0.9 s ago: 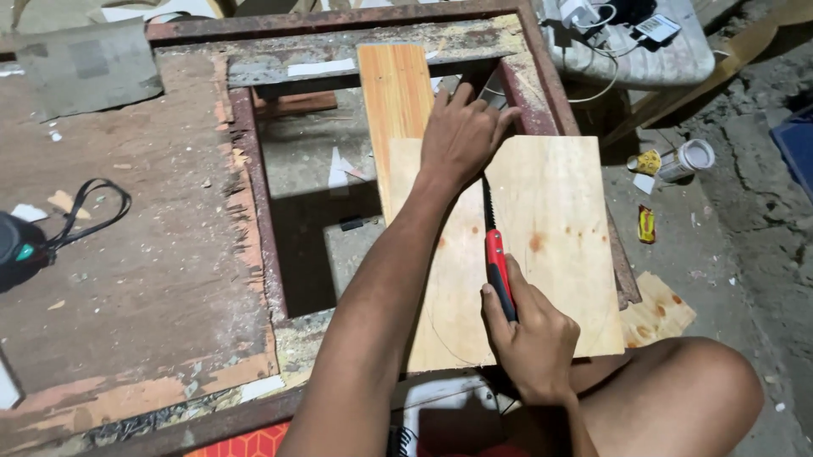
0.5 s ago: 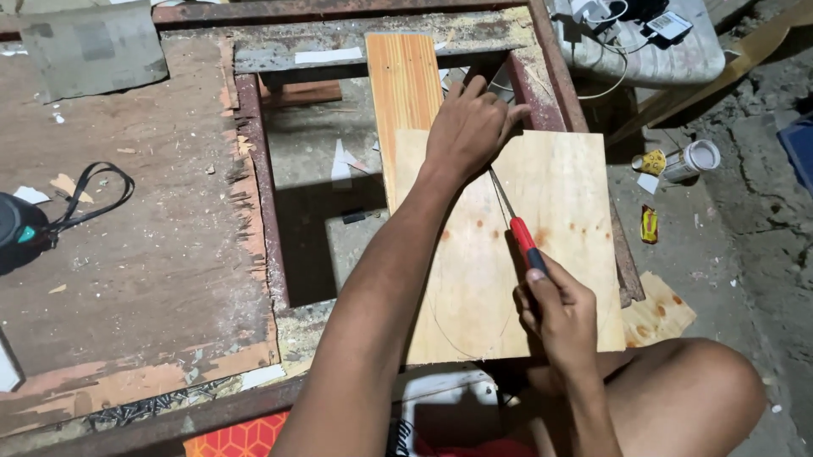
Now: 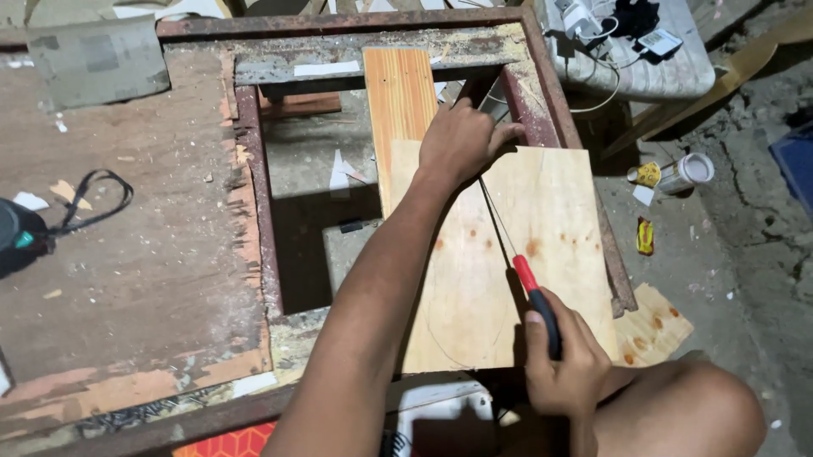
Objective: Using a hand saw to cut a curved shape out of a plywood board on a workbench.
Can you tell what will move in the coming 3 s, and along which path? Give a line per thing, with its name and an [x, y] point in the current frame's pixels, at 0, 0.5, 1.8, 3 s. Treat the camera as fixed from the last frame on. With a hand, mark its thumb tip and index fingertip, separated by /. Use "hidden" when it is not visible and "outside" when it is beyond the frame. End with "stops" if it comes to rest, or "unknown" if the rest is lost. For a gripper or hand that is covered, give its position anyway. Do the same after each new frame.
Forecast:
left hand: [525, 130]/[473, 155] [495, 73]/[482, 111] [432, 48]/[450, 81] [458, 76]/[458, 95]
right hand: [533, 316]/[539, 290] [544, 313]/[555, 296] [503, 297]/[495, 313] [496, 295]/[495, 278]

